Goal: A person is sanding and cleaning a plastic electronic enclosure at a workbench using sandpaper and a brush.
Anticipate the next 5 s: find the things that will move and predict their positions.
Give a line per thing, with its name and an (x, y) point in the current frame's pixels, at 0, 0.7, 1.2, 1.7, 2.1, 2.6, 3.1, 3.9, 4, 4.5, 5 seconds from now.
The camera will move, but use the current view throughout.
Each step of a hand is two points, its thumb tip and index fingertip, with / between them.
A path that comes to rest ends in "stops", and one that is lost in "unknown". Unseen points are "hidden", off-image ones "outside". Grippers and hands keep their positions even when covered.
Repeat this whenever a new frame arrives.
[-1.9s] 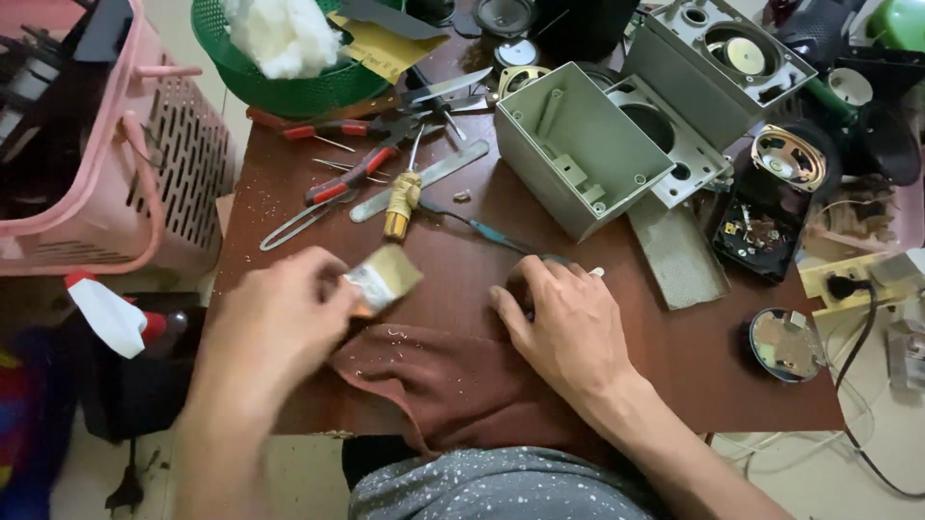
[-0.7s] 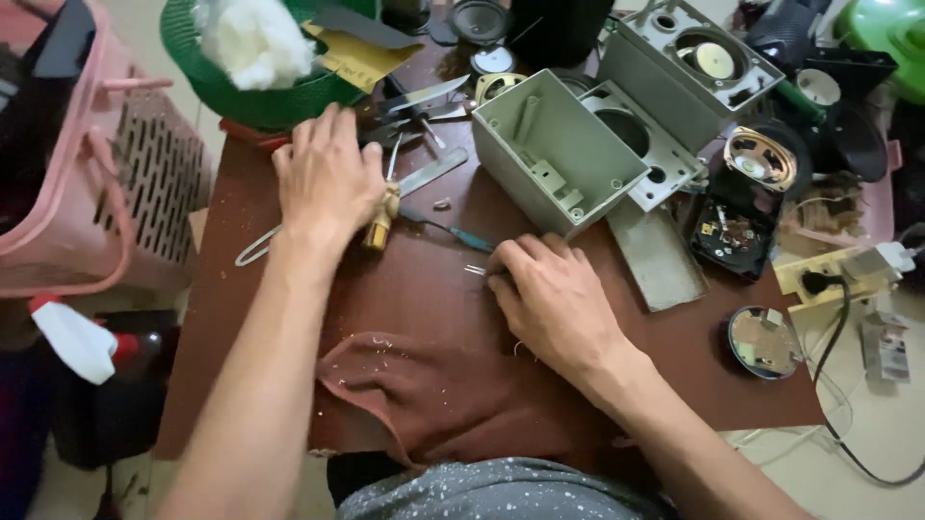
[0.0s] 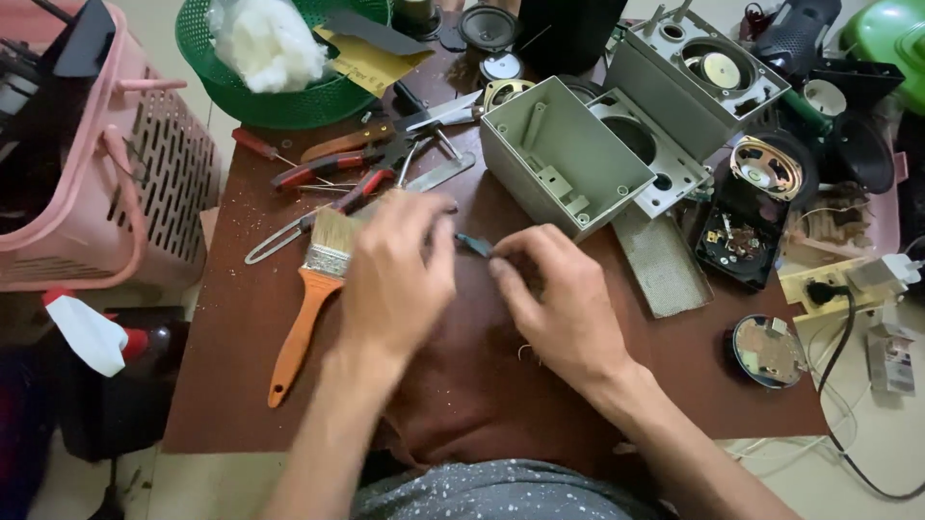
metal tweezers: (477, 271) (458, 259) (422, 206) (427, 215) (415, 219) (433, 250) (446, 246) (482, 271) (487, 275) (510, 291) hidden
empty grey plastic enclosure: (562, 160) (562, 160) (562, 160) (562, 160) (560, 158) (515, 185) (515, 189) (508, 195) stops
left hand: (441, 223)/(452, 205) (473, 258)/(471, 241) (431, 207)/(432, 197) (439, 215)/(441, 211) (427, 215)/(425, 212) (450, 243)/(445, 238) (470, 248)/(470, 242) (497, 272)/(507, 267) (495, 272)/(504, 268) (537, 284)/(530, 277) (482, 256)/(493, 257)
right hand: (499, 265)/(498, 252) (467, 240)/(457, 267) (570, 264)/(557, 262) (539, 247)/(670, 176) (546, 235)/(675, 174) (536, 259)/(604, 181) (535, 258)/(601, 169) (530, 265)/(592, 173) stops

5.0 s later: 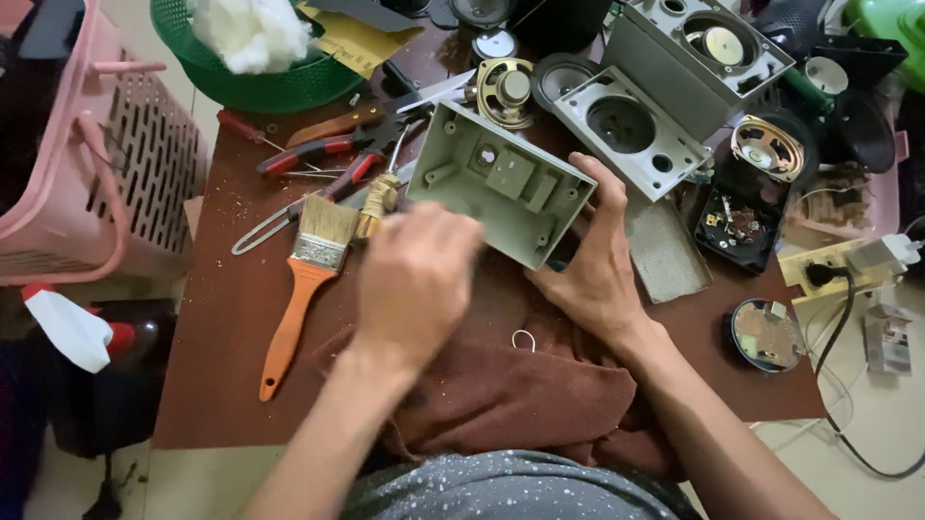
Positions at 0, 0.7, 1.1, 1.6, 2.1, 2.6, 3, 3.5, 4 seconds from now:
empty grey plastic enclosure: (500, 183) (505, 188) (507, 183) (505, 185) (501, 189) (492, 198) stops
left hand: (475, 243)/(487, 244) (468, 232)/(478, 213) (476, 221)/(480, 213) (490, 249)/(503, 237) (506, 244)/(508, 241) (418, 257)/(422, 238) (401, 247)/(401, 241) (415, 240)/(412, 243) (463, 264)/(465, 252)
right hand: (522, 256)/(584, 155) (531, 256)/(588, 153) (534, 253)/(590, 141) (534, 256)/(591, 143) (523, 257)/(581, 154) (518, 253)/(574, 162) stops

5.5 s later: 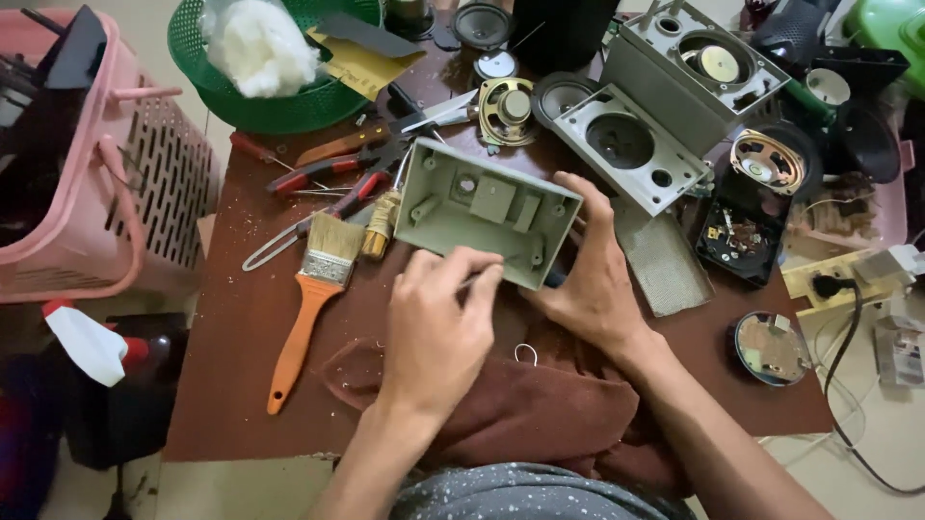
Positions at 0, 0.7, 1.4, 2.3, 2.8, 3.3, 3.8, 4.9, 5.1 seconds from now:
metal tweezers: (468, 285) (389, 269) (403, 306) stops
empty grey plastic enclosure: (487, 211) (515, 164) stops
yellow-backed sandpaper: (364, 56) (364, 56) (364, 56) (391, 212) (400, 254) (603, 196) (646, 247) stops
left hand: (495, 276)/(500, 270) (399, 263)/(402, 254) (425, 239)/(406, 222) (388, 266)/(374, 271) (425, 334)/(410, 330) (472, 297)/(459, 278) (464, 314)/(468, 301) (445, 257)/(437, 241) (462, 256)/(458, 243)
right hand: (518, 274)/(571, 170) (540, 220)/(599, 162) (545, 225)/(616, 158) (538, 243)/(539, 246) (437, 285)/(424, 249) (558, 264)/(583, 226) (593, 256)/(635, 258) (579, 253)/(643, 263) (590, 261)/(659, 271)

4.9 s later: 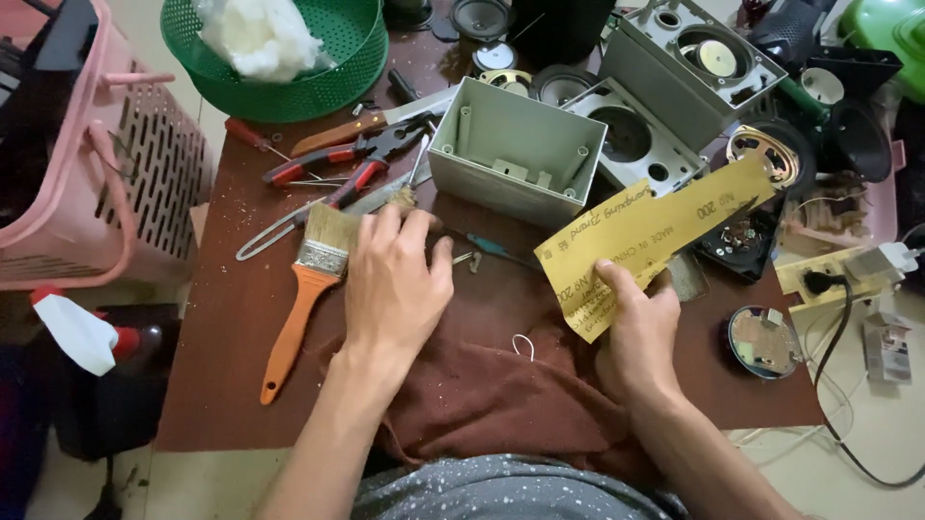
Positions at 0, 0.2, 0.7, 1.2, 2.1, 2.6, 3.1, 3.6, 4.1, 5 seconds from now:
empty grey plastic enclosure: (515, 153) (515, 153) (515, 153) (515, 153) (515, 153) (515, 153) (515, 153) (515, 153) (515, 153) (488, 132)
yellow-backed sandpaper: (643, 235) (647, 236) (520, 229) (348, 223) (422, 309) (410, 405) (429, 361) (477, 341) stops
left hand: (442, 248)/(435, 231) (459, 246)/(456, 233) (525, 264)/(523, 279) (359, 237)/(369, 261) (491, 349)/(469, 418) (422, 296)/(405, 273) (399, 269)/(390, 265) (372, 200)/(378, 213) (461, 225)/(456, 213) (483, 196)/(443, 174)
right hand: (577, 245)/(640, 257) (588, 253)/(655, 266) (531, 274)/(533, 233) (469, 255)/(466, 281) (478, 259)/(467, 267) (456, 302)/(456, 315) (462, 260)/(464, 261) (500, 247)/(491, 271) (488, 257)/(500, 254) (508, 241)/(509, 266)

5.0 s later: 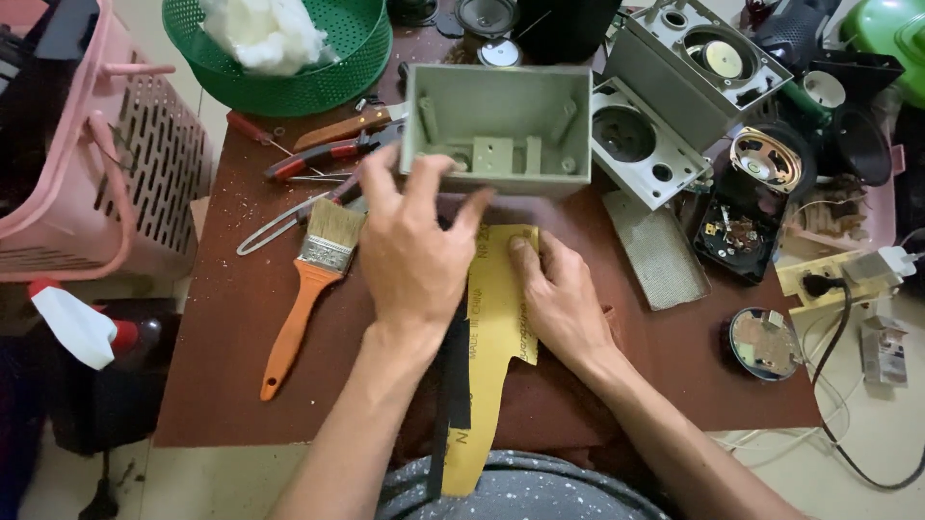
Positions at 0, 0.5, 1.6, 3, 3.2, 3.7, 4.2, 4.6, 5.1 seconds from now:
empty grey plastic enclosure: (496, 130) (180, 148) (257, 148) stops
yellow-backed sandpaper: (486, 339) (477, 339) (478, 339) (332, 343) (368, 341) (446, 356) stops
brown cloth: (528, 402) (528, 402) (528, 402) (461, 371) (563, 381) stops
blue and black toothbrush: (487, 242) (487, 242) (487, 242) (487, 242) (487, 242) (492, 256) (520, 220) stops
left hand: (489, 194)/(449, 172) (216, 195)/(149, 205) (282, 200)/(220, 172) (347, 254)/(340, 280) (383, 259)/(386, 277) (436, 264)/(415, 275) (438, 261)/(422, 271) stops
right hand: (513, 240)/(513, 264) (508, 243)/(522, 277) (503, 255)/(491, 252) (523, 303)/(519, 298) (528, 338)/(501, 283) (512, 274)/(510, 254) (565, 221)/(577, 207) (653, 172)/(623, 175) (664, 167)/(636, 160)

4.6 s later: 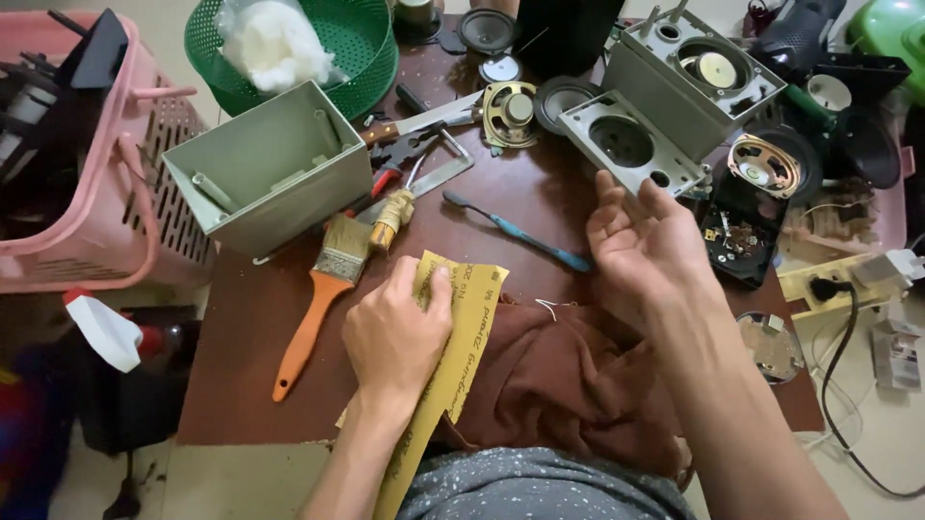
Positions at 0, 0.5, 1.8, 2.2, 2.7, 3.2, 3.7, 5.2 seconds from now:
yellow-backed sandpaper: (448, 361) (450, 364) (474, 347) (485, 335) (492, 275) (517, 282) (511, 284) (524, 302)
grey speaker front panel: (632, 147) (620, 143) (634, 166) stops
knife with wooden handle: (399, 127) (399, 127) (399, 127) (399, 127) (399, 127) (399, 127) (399, 127) (532, 129)
left hand: (438, 274)/(426, 286) (436, 274)/(425, 280) (462, 247)/(453, 260) (444, 232)/(453, 247) (413, 253)/(398, 249) (445, 315)/(439, 282) (453, 214)/(450, 194) (514, 153)/(514, 138)
right hand: (646, 184)/(618, 186) (656, 179)/(629, 173) (474, 261)/(477, 272) (489, 243)/(491, 247) (518, 244)/(520, 224) (534, 248)/(513, 220) (534, 232)/(527, 222) (528, 240)/(524, 239)

